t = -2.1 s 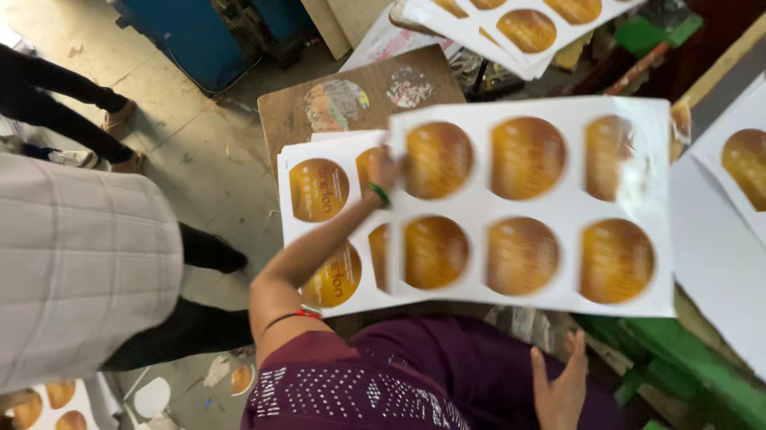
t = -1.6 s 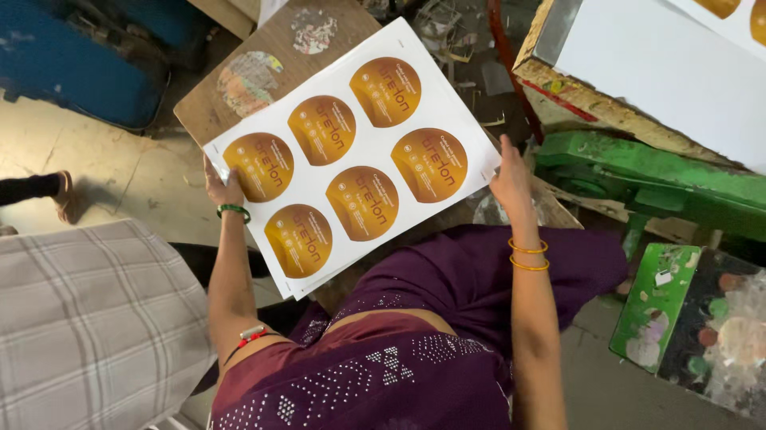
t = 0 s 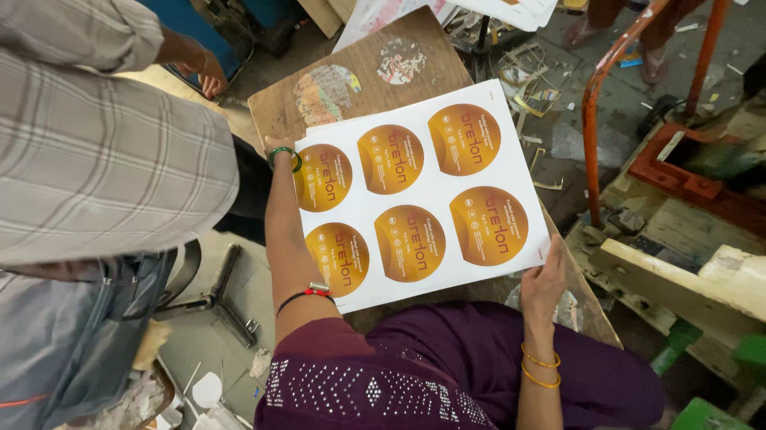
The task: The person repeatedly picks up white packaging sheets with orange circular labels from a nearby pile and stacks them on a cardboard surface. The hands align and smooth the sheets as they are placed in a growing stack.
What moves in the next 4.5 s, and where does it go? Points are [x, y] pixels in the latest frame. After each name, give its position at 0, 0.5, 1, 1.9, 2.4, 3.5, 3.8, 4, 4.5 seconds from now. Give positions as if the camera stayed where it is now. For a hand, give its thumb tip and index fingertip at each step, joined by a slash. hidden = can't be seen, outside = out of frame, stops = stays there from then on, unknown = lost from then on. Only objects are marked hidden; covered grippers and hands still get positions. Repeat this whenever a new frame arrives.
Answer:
white sheet with six orange labels: outside outside outside [496, 144] [394, 212] [390, 227] [383, 229] [401, 224] [401, 224]
left hand: [286, 129]/[272, 131] [359, 116]/[327, 93] [555, 307]/[571, 283] [370, 122]/[351, 117] [285, 184]/[260, 165] [285, 142]/[275, 138] [394, 142]/[388, 117] [456, 163]/[458, 132] [461, 175]/[464, 142]
right hand: [542, 266]/[558, 235] [575, 273]/[612, 252] outside [550, 304]/[600, 281] [526, 255]/[554, 228] [535, 280]/[546, 253] [546, 298]/[559, 271] [560, 308]/[576, 280] outside

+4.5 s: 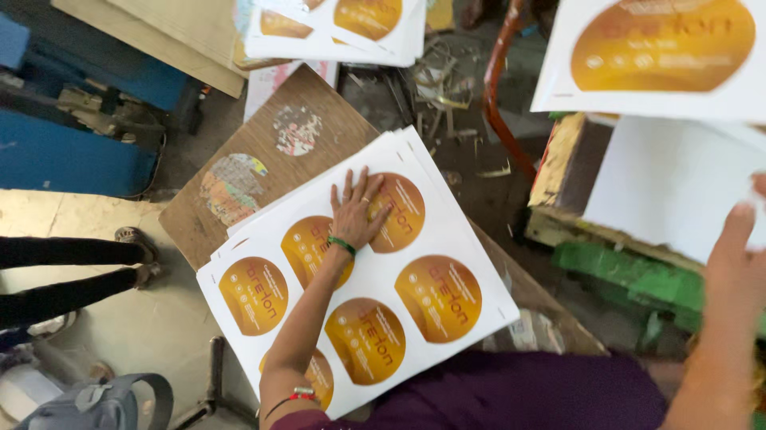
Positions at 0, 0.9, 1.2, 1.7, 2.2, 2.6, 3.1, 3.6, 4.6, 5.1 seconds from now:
white sheet with six orange labels: hidden [590, 253] [587, 237] [341, 216] [335, 226] [361, 228] [380, 243] [345, 296] [345, 296] hidden
white sheet with six orange labels: [664, 48] [664, 48] [664, 48] [664, 48] [664, 48] [664, 48] [664, 48] [664, 48] [367, 215] [331, 270]
left hand: [389, 209]/[380, 177] [402, 233]/[390, 210] [437, 229]/[421, 225] [212, 245]/[189, 235] [218, 255]/[192, 250] [197, 216]/[201, 216] [185, 235]/[149, 239] [451, 275]/[443, 260] [245, 221]/[213, 209] [228, 263]/[182, 252]
right hand: [722, 213]/[736, 197] [421, 330]/[428, 290] [421, 330]/[424, 296] [505, 320]/[533, 278] [492, 275]/[494, 241] [497, 278]/[495, 249] [516, 287]/[525, 241] unknown

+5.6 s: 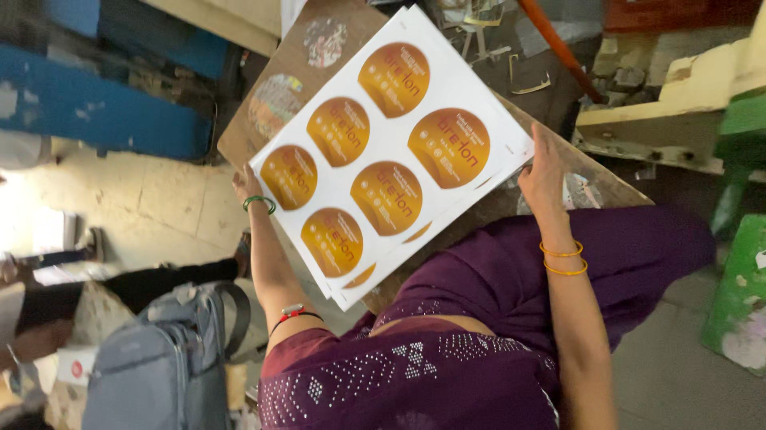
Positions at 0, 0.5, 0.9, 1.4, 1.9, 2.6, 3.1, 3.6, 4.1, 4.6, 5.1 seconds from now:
white sheet with six orange labels: [363, 164] [379, 169] [374, 167] [372, 151] [372, 151] [372, 151] [372, 151] [372, 151] [372, 151] hidden hidden
white sheet with six orange labels: outside outside outside outside outside outside [573, 54] [511, 138] [421, 99] [370, 164] [369, 174]
left hand: [246, 152]/[230, 164] [242, 153]/[244, 163] [248, 150]/[255, 161] [250, 149]/[236, 151] [472, 122]/[458, 93] outside outside [490, 140]/[500, 125] [300, 73]/[303, 74] [321, 88]/[327, 63] [334, 98]/[338, 82]
right hand: [529, 165]/[537, 123] [524, 175]/[532, 134] [527, 174]/[524, 145] [596, 143]/[607, 117] [684, 6]/outside outside [561, 77]/[593, 13] [542, 140]/[582, 95] [520, 148]/[557, 108] [526, 177]/[549, 129] [529, 171]/[539, 132]

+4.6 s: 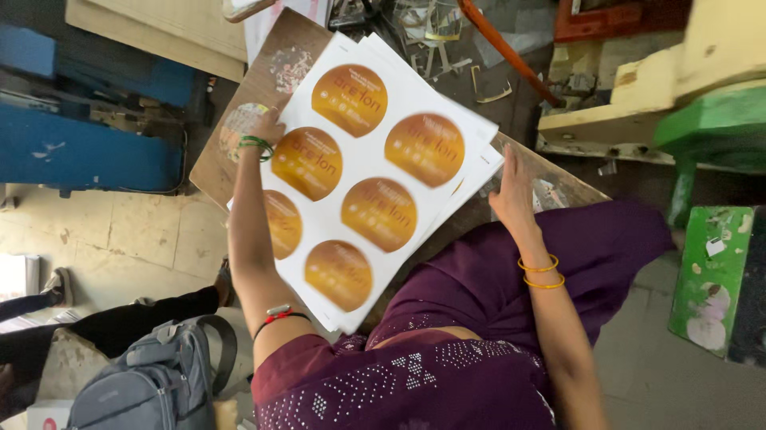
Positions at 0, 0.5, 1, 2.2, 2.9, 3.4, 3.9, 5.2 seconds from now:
left hand: [288, 118]/[292, 93] [302, 125]/[305, 110] [314, 110]/[309, 99] [382, 35]/[367, 28] stops
right hand: [493, 190]/[510, 145] [496, 184]/[500, 148] [491, 178]/[493, 150] [501, 175]/[496, 158] [501, 178]/[498, 153] [497, 184]/[498, 165] [496, 181]/[497, 162] [481, 178]/[485, 161]

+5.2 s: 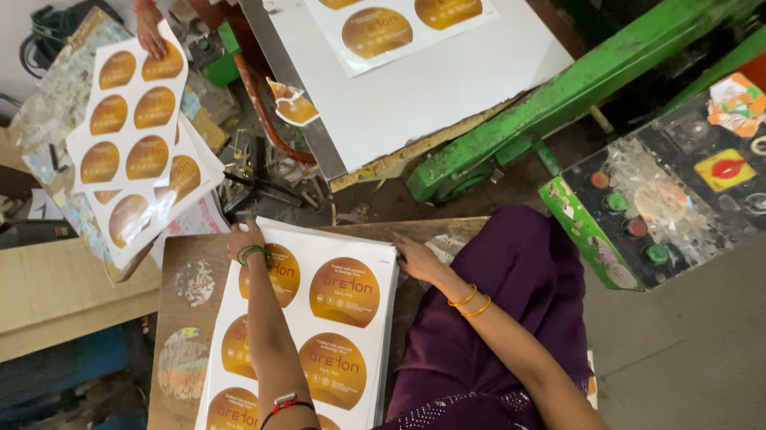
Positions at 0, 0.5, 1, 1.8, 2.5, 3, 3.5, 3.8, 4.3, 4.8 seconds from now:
white sheet with six orange labels: [401, 18] [401, 18] hidden hidden outside [328, 294] [358, 312] [323, 328] [281, 390] [282, 383]
left hand: [248, 215]/[235, 220] [250, 209]/[238, 217] [249, 208]/[237, 214] [252, 210]/[237, 218] [235, 230]/[231, 228] [240, 290]/[249, 275] [255, 351]/[251, 340] [231, 366]/[223, 357] outside outside
right hand: [397, 260]/[391, 246] [400, 256]/[390, 235] [398, 248]/[381, 231] [400, 256]/[384, 226] [409, 9]/outside [361, 357]/[331, 322] [378, 394]/[351, 366] [379, 363]/[352, 345] [397, 257]/[374, 232] [398, 264]/[375, 243]

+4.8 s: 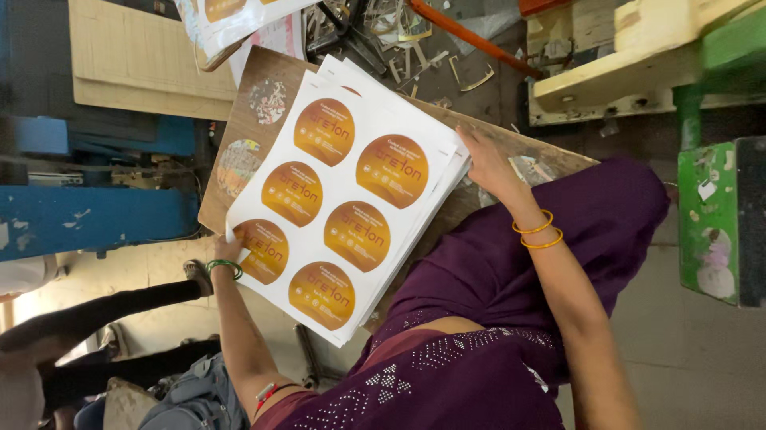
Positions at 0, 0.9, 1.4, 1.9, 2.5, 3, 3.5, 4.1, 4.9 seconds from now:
white sheet with six orange labels: hidden hidden outside [477, 129] [341, 201] [344, 205] [346, 203] [347, 216] [352, 228]
left hand: [245, 234]/[241, 229] [415, 210]/[413, 166] [416, 212]/[411, 170] [355, 163]/[353, 167] [266, 251]/[251, 244] [227, 240]/[219, 252] [207, 214]/[234, 219] [236, 214]/[231, 214] [236, 218]/[234, 227]
right hand: [473, 160]/[461, 127] [581, 107]/[605, 59] outside [447, 227]/[440, 187] [477, 156]/[468, 121] [474, 153]/[466, 121] [486, 159]/[472, 124] [484, 167]/[470, 134] outside

